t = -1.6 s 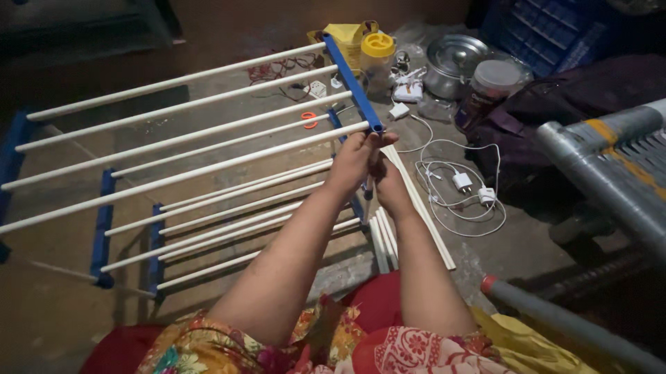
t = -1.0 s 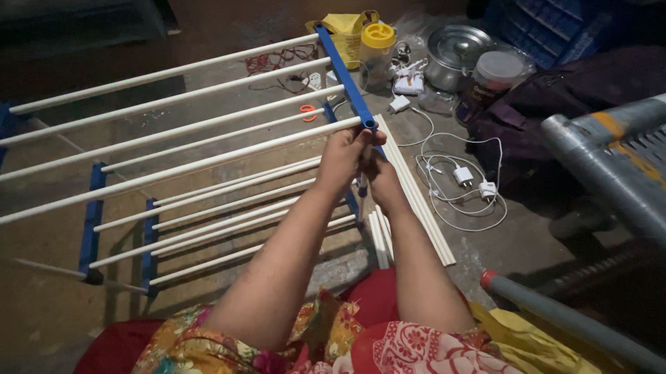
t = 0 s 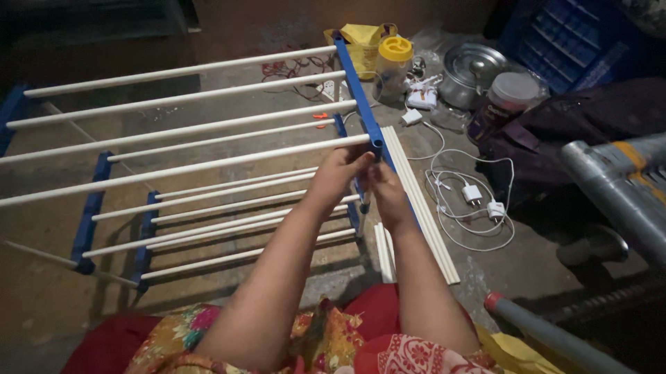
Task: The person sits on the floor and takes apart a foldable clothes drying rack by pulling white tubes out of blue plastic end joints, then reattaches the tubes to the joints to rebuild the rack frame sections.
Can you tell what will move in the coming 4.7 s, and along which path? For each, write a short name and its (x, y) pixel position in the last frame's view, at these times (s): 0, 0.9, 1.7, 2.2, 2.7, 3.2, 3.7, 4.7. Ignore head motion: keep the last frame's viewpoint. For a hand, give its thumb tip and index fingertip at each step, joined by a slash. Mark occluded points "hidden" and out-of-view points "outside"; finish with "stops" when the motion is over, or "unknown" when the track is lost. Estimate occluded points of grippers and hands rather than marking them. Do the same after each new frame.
rack shelf with four white tubes: (198, 112) (192, 110) (186, 112) (185, 116) (187, 120) (188, 123) (188, 117) (225, 111)
two-tier blue and white rack frame: (224, 197) (218, 199) (216, 201) (216, 203) (216, 205) (218, 207) (221, 207) (252, 207)
blue plastic end joint bar: (357, 89) (360, 96) (361, 94) (361, 97) (362, 103) (368, 105) (373, 97) (379, 97)
left hand: (372, 154)/(379, 155) (371, 185)/(375, 171) (371, 192)/(383, 196) (388, 194)/(389, 181) (389, 202)/(392, 196) (388, 205)/(389, 203) (397, 206)/(397, 206) (189, 227)/(181, 223)
right hand: (375, 165)/(360, 168) (389, 165)/(370, 180) (391, 164)/(364, 176) (365, 160)/(371, 167) (359, 177)/(365, 167) (363, 177)/(365, 183) (374, 174)/(379, 169) (403, 163)/(399, 154)

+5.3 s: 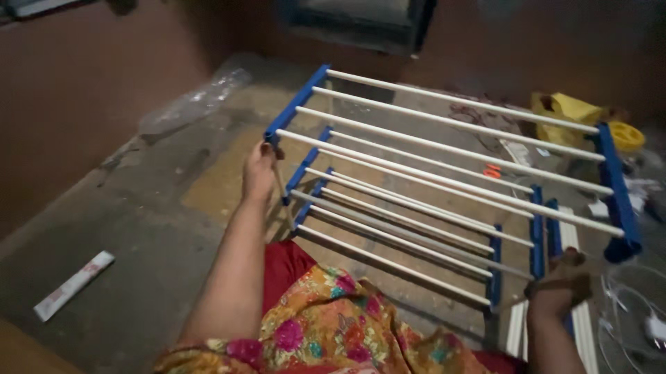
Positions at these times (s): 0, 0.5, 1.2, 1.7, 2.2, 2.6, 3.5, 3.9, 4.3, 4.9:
rack shelf with four white tubes: (442, 137) (444, 142) (444, 144) (442, 140) (442, 141) (446, 143) (449, 142) (441, 141) (438, 145) (380, 149)
two-tier blue and white rack frame: (406, 208) (407, 216) (407, 218) (407, 216) (407, 217) (411, 217) (412, 217) (410, 217) (409, 221) (373, 227)
blue plastic end joint bar: (617, 185) (628, 180) (622, 177) (624, 180) (622, 181) (615, 167) (612, 167) (620, 182) (617, 187) (565, 194)
left hand: (267, 141)/(278, 143) (274, 169)/(278, 155) (272, 172)/(274, 167) (271, 170)/(276, 163) (260, 169)/(272, 165) (271, 174)/(271, 165) (261, 165)/(273, 164) (250, 162)/(268, 163) (245, 165)/(253, 164) (218, 163)/(219, 161)
right hand: (571, 247)/(554, 260) (580, 253)/(576, 255) (580, 248)/(569, 253) (577, 252)/(565, 259) (576, 253)/(571, 261) (575, 253)/(569, 260) (572, 254)/(570, 258) (576, 254)/(576, 253) (593, 261)/(587, 259) (576, 297)/(547, 275)

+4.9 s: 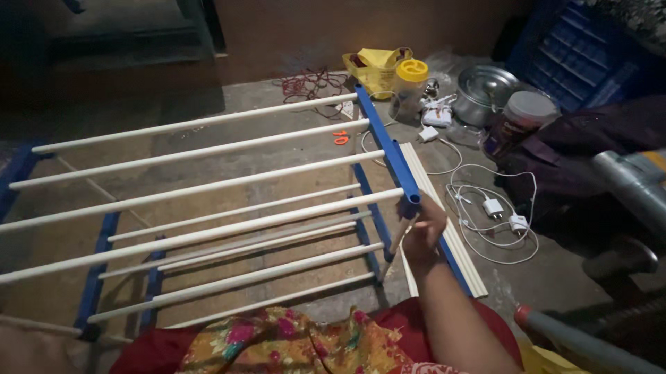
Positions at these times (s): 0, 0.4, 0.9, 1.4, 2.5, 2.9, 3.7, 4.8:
rack shelf with four white tubes: (203, 171) (201, 172) (195, 196) (209, 199) (215, 195) (245, 180) (270, 174) (281, 171)
two-tier blue and white rack frame: (239, 255) (234, 256) (232, 262) (253, 247) (263, 234) (243, 293) (241, 250) (237, 219)
blue plastic end joint bar: (384, 138) (388, 136) (399, 187) (402, 198) (407, 191) (407, 173) (419, 147) (410, 103)
left hand: outside/(2, 280) (204, 259)/(180, 235) (189, 282)/(173, 278) (194, 291)/(166, 282) (242, 291)/(206, 289) (226, 273)/(201, 277) (76, 147)/(77, 148) (80, 127)/(88, 126)
right hand: (426, 221)/(405, 211) (439, 182)/(420, 190) (425, 162)/(420, 165) (387, 147)/(376, 145) (403, 129)/(387, 117) (395, 155)/(398, 118) (401, 143)/(396, 119) (403, 135)/(395, 115)

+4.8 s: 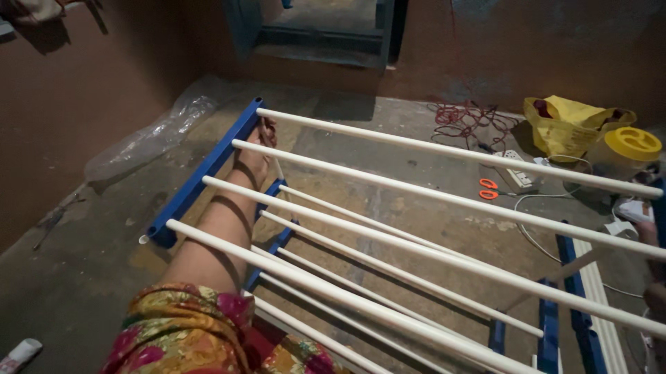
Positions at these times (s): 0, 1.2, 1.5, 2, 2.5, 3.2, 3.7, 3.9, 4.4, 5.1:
rack shelf with four white tubes: (427, 223) outside outside (651, 198) (457, 222) (419, 246) (403, 247) (403, 244) (394, 240) (399, 242)
two-tier blue and white rack frame: (390, 296) (364, 310) (341, 285) (241, 240) (208, 237) (208, 263) stops
blue plastic end joint bar: (661, 213) outside outside outside (584, 309) (478, 322) (464, 343) (462, 341) (454, 340) (458, 328)
left hand: (263, 113)/(269, 114) (324, 354)/(343, 292) (314, 322)/(320, 270) (230, 269)/(211, 238) (193, 287)/(161, 263) (367, 283)/(357, 270) (380, 320)/(383, 306) (371, 306)/(367, 293) (387, 319)/(388, 306) (395, 331)/(401, 315)
right hand: (627, 252)/(621, 217) outside outside outside (583, 289)/(590, 282) (483, 291)/(476, 292) (461, 316)/(461, 319) (457, 318)/(455, 319) (450, 324)/(448, 323) (425, 334)/(421, 316)

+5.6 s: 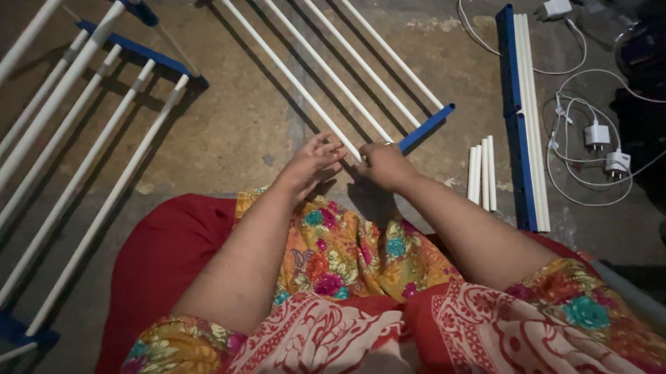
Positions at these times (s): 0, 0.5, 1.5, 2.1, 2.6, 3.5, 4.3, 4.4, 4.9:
rack shelf with four white tubes: (333, 57) (330, 65) (312, 52) (312, 59) (310, 57) (311, 58) (312, 63) stops
blue plastic end joint bar: (406, 141) (403, 148) (393, 152) (392, 156) (392, 158) (390, 154) (396, 161) stops
left hand: (337, 156)/(333, 134) (344, 167)/(334, 140) (338, 141)/(340, 143) (337, 144)/(338, 149) (328, 139)/(331, 146) (331, 151)/(332, 156) (331, 155)/(328, 156) (330, 154)/(328, 156) (326, 151)/(320, 152)
right hand: (359, 169)/(363, 158) (352, 174)/(360, 165) (337, 182)/(351, 174) (338, 186)/(350, 174) (342, 183)/(345, 170) (386, 145)/(385, 136) (365, 176)/(374, 172) (371, 165)/(380, 162) (413, 135)/(427, 121)

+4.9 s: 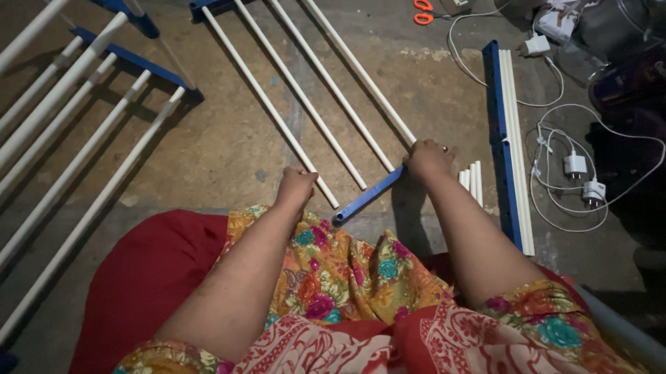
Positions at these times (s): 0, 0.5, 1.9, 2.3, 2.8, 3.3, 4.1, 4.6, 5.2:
blue plastic end joint bar: (386, 183) (378, 199) (385, 234) stops
left hand: (319, 170)/(312, 171) (317, 173)/(304, 171) (318, 168)/(307, 168) (317, 165)/(310, 163) (322, 165)/(309, 161) (310, 147)/(313, 152) (309, 147)/(312, 144) (311, 153)/(311, 146) (308, 147)/(310, 144)
right hand: (404, 158)/(416, 145) (405, 174)/(418, 164) (390, 172)/(404, 163) (382, 169)/(399, 146) (376, 165)/(392, 159) (383, 146)/(389, 141) (397, 125)/(402, 140) (394, 126)/(398, 151) (389, 125)/(394, 150)

